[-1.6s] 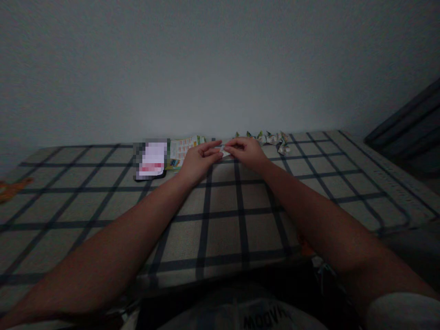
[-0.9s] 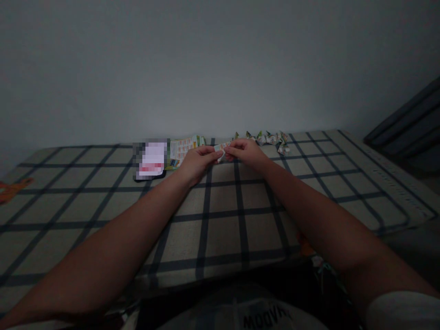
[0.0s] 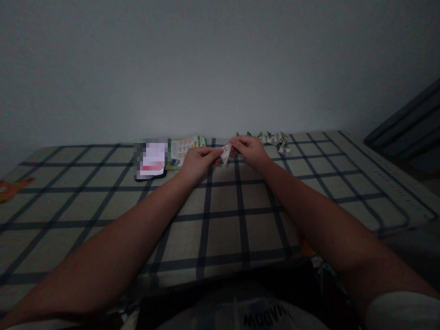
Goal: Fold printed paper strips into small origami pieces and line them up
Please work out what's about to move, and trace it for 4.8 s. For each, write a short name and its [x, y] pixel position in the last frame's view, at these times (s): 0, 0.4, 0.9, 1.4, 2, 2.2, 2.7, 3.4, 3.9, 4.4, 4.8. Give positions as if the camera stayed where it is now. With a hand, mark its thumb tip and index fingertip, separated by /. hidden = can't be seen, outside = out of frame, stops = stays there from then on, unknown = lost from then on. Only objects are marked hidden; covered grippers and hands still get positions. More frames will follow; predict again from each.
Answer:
folded printed paper origami piece: [225, 152] [225, 151] [222, 150] [218, 145] [224, 151] [225, 150] [226, 156] [224, 151] [220, 145] [222, 147] [222, 152]
left hand: [223, 150]/[221, 160] [223, 150]/[222, 156] [221, 148]/[221, 156] [216, 143]/[216, 154] [223, 151]/[221, 157] [223, 151]/[222, 156] [227, 155]/[224, 162] [223, 151]/[220, 159] [218, 145]/[216, 154] [220, 146]/[219, 155] [223, 148]/[222, 146]
right hand: [228, 140]/[229, 149] [224, 142]/[227, 153] [220, 148]/[227, 156] [221, 150]/[226, 160] [223, 151]/[228, 156] [223, 150]/[230, 155] [224, 147]/[229, 152] [222, 149]/[228, 157] [220, 154]/[221, 151] [222, 147]/[225, 153] [222, 147]/[223, 151]

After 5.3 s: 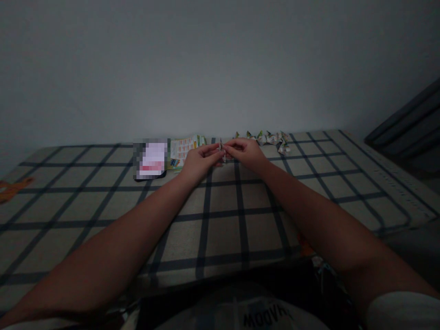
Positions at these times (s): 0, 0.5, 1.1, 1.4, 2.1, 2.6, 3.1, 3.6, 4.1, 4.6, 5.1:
left hand: [226, 153]/[223, 147] [220, 152]/[221, 145] [226, 155]/[220, 138] [225, 153]/[221, 146] [226, 155]/[221, 167] [225, 153]/[221, 167] [224, 150]/[222, 163] [224, 148]/[221, 162] [229, 153]/[227, 166] [225, 156]/[224, 169] [224, 157]/[222, 171]
right hand: [223, 148]/[223, 151] [226, 152]/[219, 149] [225, 149]/[220, 144] [224, 147]/[223, 145] [222, 148]/[224, 149] [221, 149]/[235, 159] [221, 143]/[227, 158] [222, 144]/[227, 152] [224, 141]/[231, 152] [222, 151]/[233, 160] [220, 154]/[227, 160]

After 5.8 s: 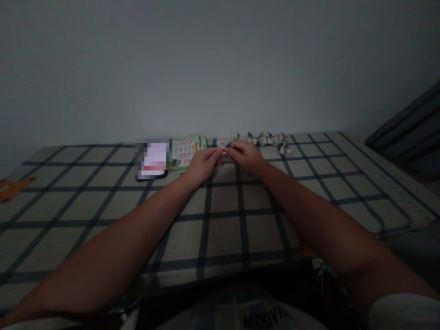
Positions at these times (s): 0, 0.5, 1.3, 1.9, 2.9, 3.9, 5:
folded printed paper origami piece: [223, 148] [225, 152] [222, 149] [224, 143] [219, 146] [226, 155] [226, 165]
left hand: [223, 150]/[222, 163] [224, 155]/[225, 151] [220, 146]/[221, 145] [215, 142]/[213, 140] [224, 152]/[212, 140] [221, 154]/[222, 156] [222, 162]/[224, 165]
right hand: [224, 149]/[233, 158] [224, 155]/[225, 156] [225, 146]/[223, 149] [230, 137]/[230, 137] [228, 140]/[229, 141] [231, 151]/[228, 150] [227, 160]/[226, 162]

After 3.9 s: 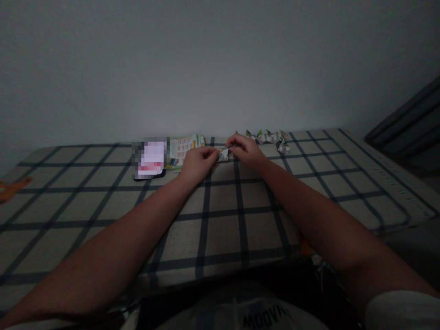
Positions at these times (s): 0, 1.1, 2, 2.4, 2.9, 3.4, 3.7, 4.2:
folded printed paper origami piece: [224, 153] [224, 164] [222, 155] [221, 153] [220, 149] stops
left hand: [219, 153]/[221, 155] [220, 160]/[223, 163] [223, 152]/[223, 158] [227, 158]/[224, 155] [225, 148]/[221, 155] [220, 144]/[215, 153] [220, 145]/[218, 154] [222, 148]/[219, 155]
right hand: [229, 149]/[226, 148] [225, 159]/[224, 161] [223, 157]/[222, 158] [223, 155]/[224, 147] [223, 147]/[226, 147] [221, 149]/[227, 154] stops

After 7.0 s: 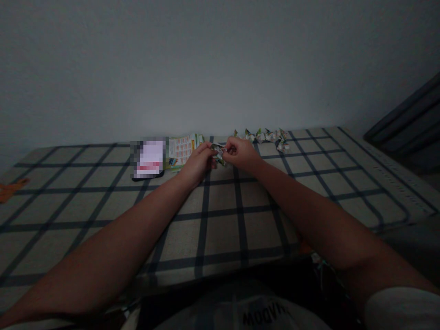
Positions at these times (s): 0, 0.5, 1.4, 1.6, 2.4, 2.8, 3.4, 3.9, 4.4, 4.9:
folded printed paper origami piece: [219, 154] [222, 152] [220, 155] [219, 156] [221, 155] [221, 152] [242, 147] [274, 146] stops
left hand: [218, 153]/[216, 151] [219, 151]/[220, 148] [220, 154]/[219, 151] [219, 154]/[219, 151] [221, 153]/[216, 149] [221, 155]/[214, 146] [223, 153]/[221, 147] [223, 157]/[223, 153] [222, 157]/[224, 153] [213, 141]/[217, 136]
right hand: [223, 154]/[228, 153] [225, 153]/[231, 151] [224, 154]/[229, 153] [223, 155]/[228, 155] [227, 152]/[231, 155] [225, 157]/[224, 154] [246, 155]/[243, 154] [274, 149]/[273, 149] [274, 151]/[273, 148] [230, 166]/[230, 165]

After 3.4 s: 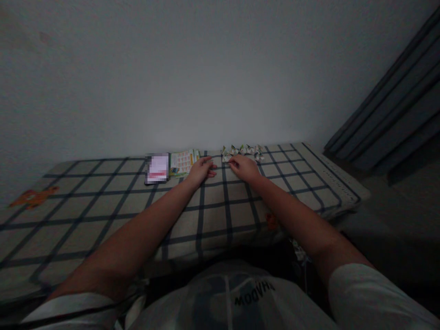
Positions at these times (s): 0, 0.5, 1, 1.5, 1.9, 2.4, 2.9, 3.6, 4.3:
folded printed paper origami piece: [228, 159] [252, 157] stops
printed paper sheet: [182, 162] [182, 162] [182, 162] [182, 162] [182, 162] [182, 162] [186, 158] [189, 157] [192, 156]
left hand: [214, 163]/[212, 159] [214, 166]/[214, 163] [213, 166]/[215, 164] [206, 155]/[209, 151] [208, 158]/[210, 154] [202, 160]/[202, 155] [197, 161]/[194, 151] [195, 162]/[193, 150] [196, 159]/[195, 154]
right hand: [230, 164]/[229, 163] [251, 159]/[251, 159] [252, 161]/[252, 158] [220, 172]/[219, 172] [208, 172]/[204, 167] [210, 170]/[207, 171] stops

